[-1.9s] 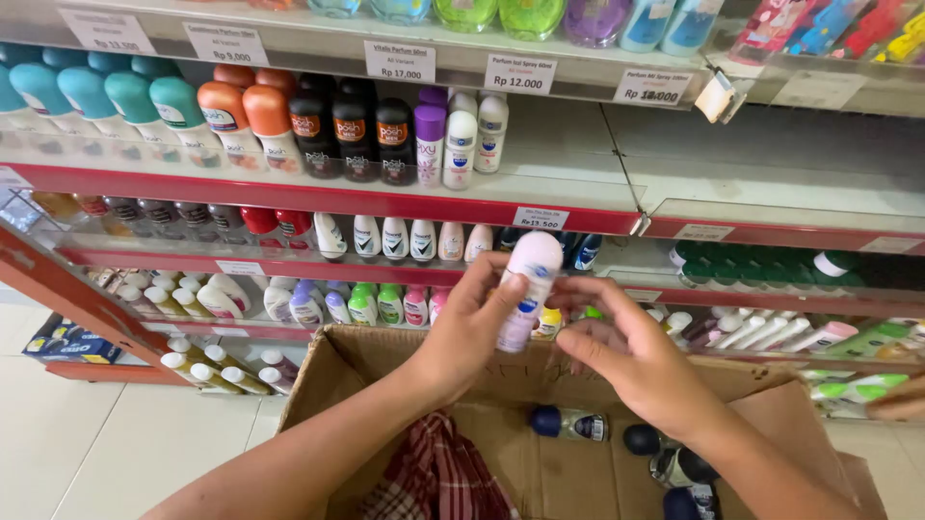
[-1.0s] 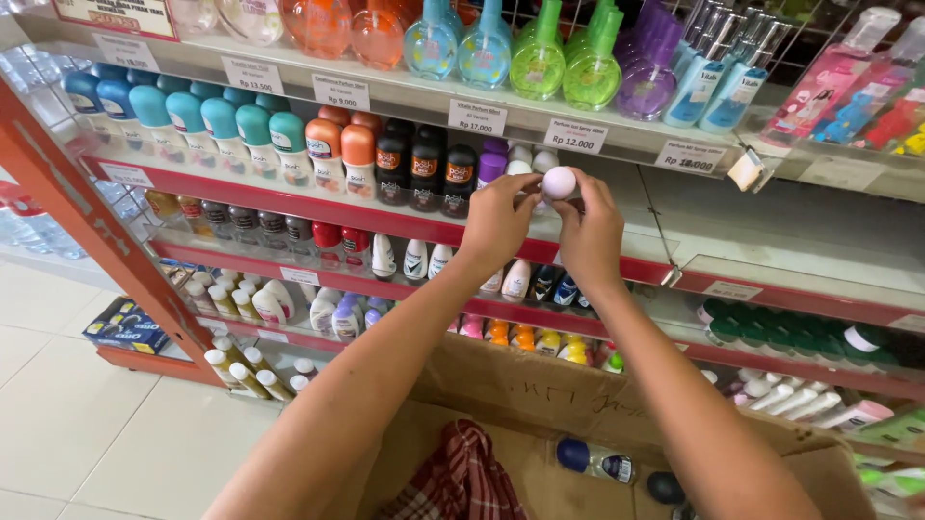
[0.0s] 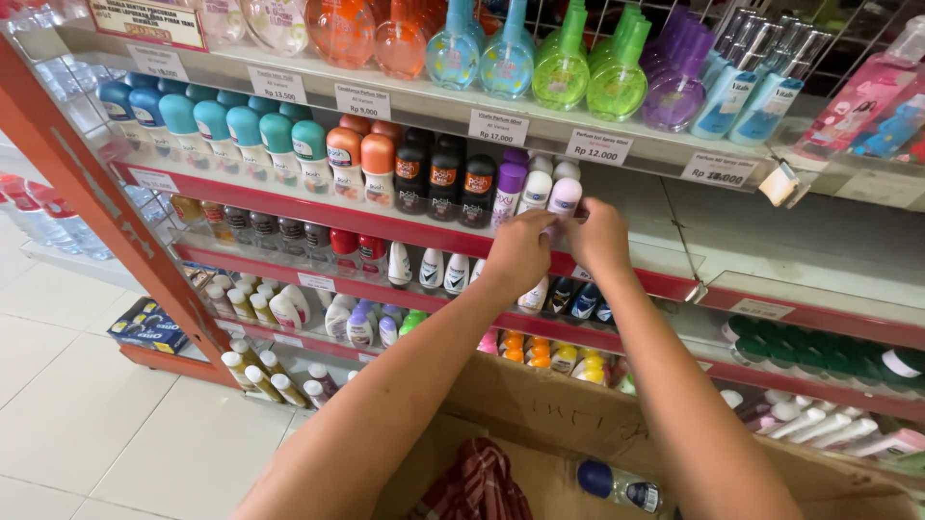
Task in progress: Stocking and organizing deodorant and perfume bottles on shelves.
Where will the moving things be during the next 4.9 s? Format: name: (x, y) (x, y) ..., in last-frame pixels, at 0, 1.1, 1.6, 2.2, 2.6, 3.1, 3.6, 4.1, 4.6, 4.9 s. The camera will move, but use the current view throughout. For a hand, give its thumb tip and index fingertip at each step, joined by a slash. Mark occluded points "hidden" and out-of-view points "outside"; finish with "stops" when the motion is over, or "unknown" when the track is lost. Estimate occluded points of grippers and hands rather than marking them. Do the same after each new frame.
blue-capped roll-on deodorant with blue label: (619, 485) (619, 485) (619, 485) (619, 485) (619, 485) (623, 518) outside (696, 439) (689, 393) (682, 377)
left hand: (540, 236)/(555, 217) (536, 228)/(545, 221) (516, 246)/(523, 221) (629, 477)/(634, 497) (604, 513)/(585, 494) (595, 519)/(596, 492) outside/(609, 500) (672, 476)/(699, 423) (674, 396)/(694, 389) (664, 368)/(688, 371)
right hand: (559, 211)/(571, 207) (565, 216)/(571, 211) (603, 232)/(612, 208) (696, 449)/(688, 439) outside/(650, 494) outside/(627, 505) outside (731, 486)/(689, 440) (704, 499)/(664, 463) outside

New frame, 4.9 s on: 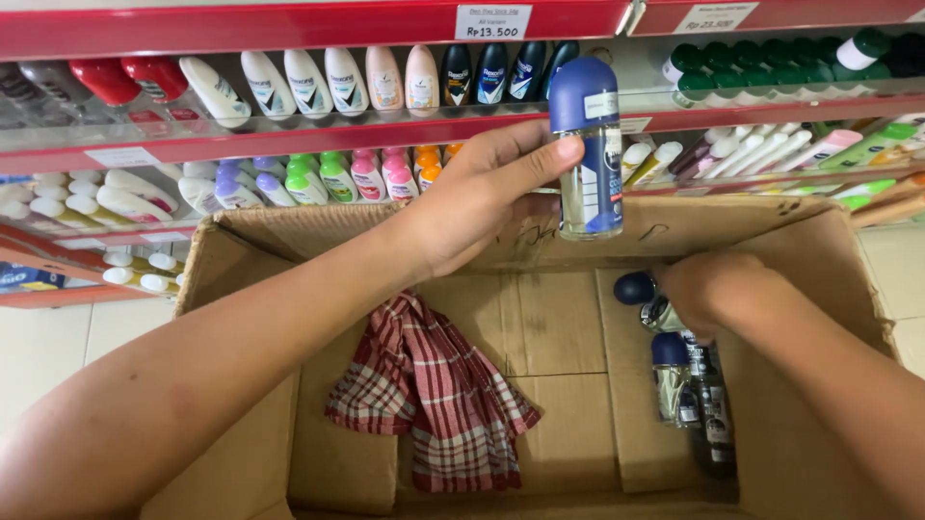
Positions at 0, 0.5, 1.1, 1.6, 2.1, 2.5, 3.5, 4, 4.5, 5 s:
blue-capped roll-on deodorant with blue label: (587, 149) (598, 145) (610, 154) (512, 152) (562, 290) (554, 158) (508, 143) (506, 154) (510, 159) (524, 161)
red plaid cloth: (431, 393) (431, 393) (406, 408) (615, 268) (675, 169) (568, 216) (548, 168) (549, 179) (555, 185) (614, 176)
left hand: (567, 144)/(605, 141) (571, 135)/(606, 136) (585, 122)/(627, 140) (513, 131)/(551, 120) (594, 223)/(625, 213) (563, 178)/(590, 170) (515, 127)/(526, 145) (513, 138)/(518, 153) (515, 145)/(530, 168) (510, 163)/(523, 156)
right hand: (703, 342)/(689, 295) (665, 308)/(683, 291) (446, 444)/(394, 366) (652, 265)/(631, 209) (603, 241)/(632, 162) (541, 264)/(575, 160) unknown

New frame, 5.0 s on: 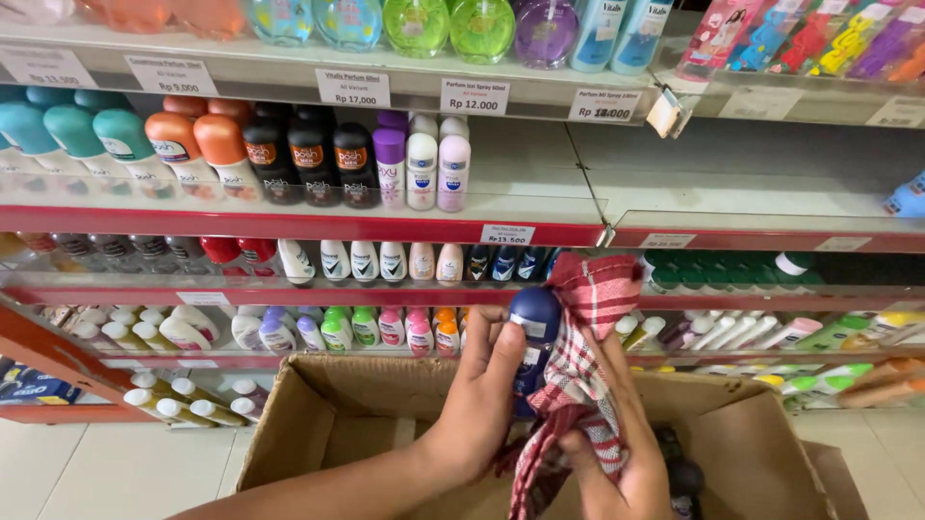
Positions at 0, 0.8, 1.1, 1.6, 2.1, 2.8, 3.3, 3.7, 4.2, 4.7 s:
blue-capped roll-on deodorant with blue label: (529, 347) (545, 419) (523, 388) (526, 371) (524, 371) (534, 373) (535, 374) (530, 389) (528, 361) (531, 361)
red plaid cloth: (578, 368) (581, 361) (554, 348) (569, 415) (565, 417) (577, 397) (518, 432) (580, 381) (547, 371) (573, 384)
left hand: (519, 337)/(528, 329) (525, 360)/(568, 351) (507, 345)/(546, 345) (522, 331)/(554, 304) (515, 331)/(551, 319) (522, 326)/(559, 329) (523, 338)/(548, 331) (527, 342)/(550, 341) (521, 324)/(536, 332) (523, 318)/(539, 332)
right hand: (556, 420)/(586, 338) (564, 382)/(578, 314) (558, 390)/(545, 334) (545, 399)/(579, 377) (519, 421)/(535, 396) (556, 371)/(570, 349) (518, 475)/(511, 464) (534, 412)/(547, 386) (536, 395)/(557, 378) (529, 411)/(543, 385)

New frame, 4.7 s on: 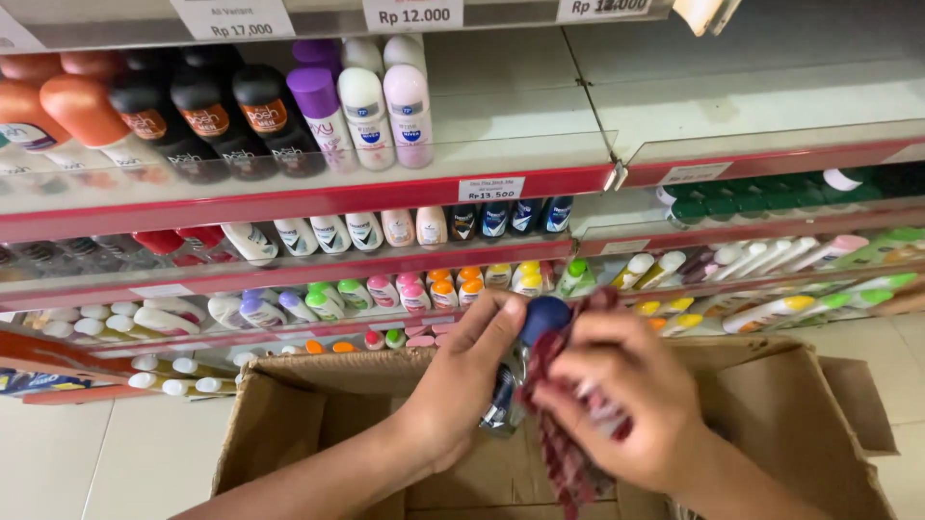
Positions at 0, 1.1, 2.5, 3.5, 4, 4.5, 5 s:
blue-capped roll-on deodorant with blue label: (523, 361) (523, 379) (518, 385) (514, 377) (507, 416) (517, 334) (471, 328)
red plaid cloth: (575, 404) (565, 419) (554, 419) (570, 392) (559, 380) (551, 344) (548, 360)
left hand: (510, 309)/(532, 322) (523, 316)/(538, 331) (514, 326)/(562, 338) (506, 327)/(529, 346) (519, 367)/(535, 347) (526, 352)/(519, 305) (466, 298)/(472, 248)
right hand: (521, 437)/(536, 413) (543, 369)/(566, 342) (542, 381)/(566, 357) (530, 394)/(548, 360) (540, 442)/(536, 345) (536, 407)/(590, 303) (536, 416)/(524, 395)

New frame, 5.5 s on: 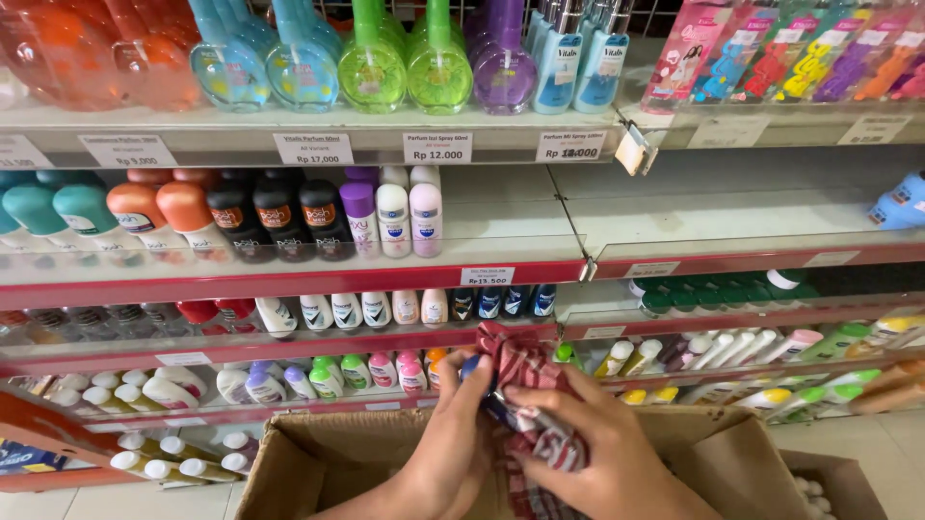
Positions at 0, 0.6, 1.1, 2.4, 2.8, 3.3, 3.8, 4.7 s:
blue-capped roll-on deodorant with blue label: (487, 390) (469, 378) (494, 399) hidden (479, 362) (492, 376) (507, 392) (419, 333)
red plaid cloth: (535, 412) (511, 404) (524, 425) (505, 397) (514, 409) (574, 415) (531, 421) outside
left hand: (471, 360)/(470, 364) (484, 359)/(500, 355) (485, 347)/(510, 370) (470, 359)/(509, 356) (480, 348)/(496, 348) (537, 426)/(540, 362) (517, 386)/(496, 347) (401, 309)/(410, 297)
right hand: (521, 475)/(508, 401) (489, 484)/(482, 420) (500, 465)/(510, 360) (505, 468)/(476, 411) (487, 465)/(491, 382) (560, 406)/(573, 371) (501, 446)/(541, 348) outside

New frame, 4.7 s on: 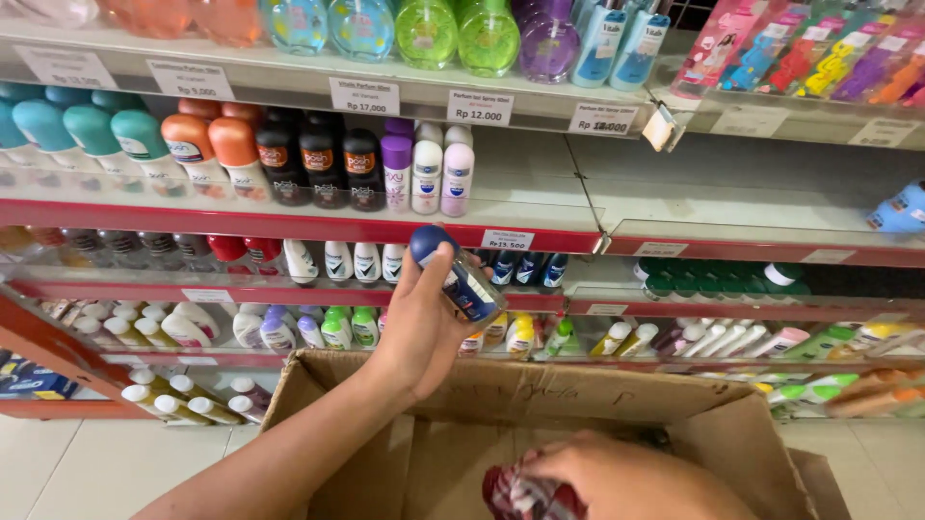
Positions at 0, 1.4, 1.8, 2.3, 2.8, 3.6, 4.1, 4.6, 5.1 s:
blue-capped roll-on deodorant with blue label: (454, 274) (506, 173) (495, 166) (488, 145) (485, 144) (486, 152) stops
red plaid cloth: (529, 494) hidden hidden hidden hidden hidden outside stops
black-capped glass roll-on deodorant: (668, 462) (668, 462) (668, 462) (668, 462) (668, 462) (668, 462) (668, 462) (644, 480) (580, 418)
left hand: (436, 252)/(443, 244) (487, 231)/(485, 187) (489, 243)/(482, 190) (489, 235)/(480, 181) (485, 236)/(479, 184) (485, 236)/(485, 183) (623, 401)/(647, 399) (576, 481)/(592, 463) (592, 370)/(611, 396)
right hand: (551, 512)/(528, 463) (502, 176)/(521, 141) (490, 178)/(514, 133) (488, 152)/(503, 119) (489, 149)/(493, 126) (503, 165)/(518, 146) (668, 427)/(682, 432) (673, 503)/(669, 478) (593, 421)/(588, 377)

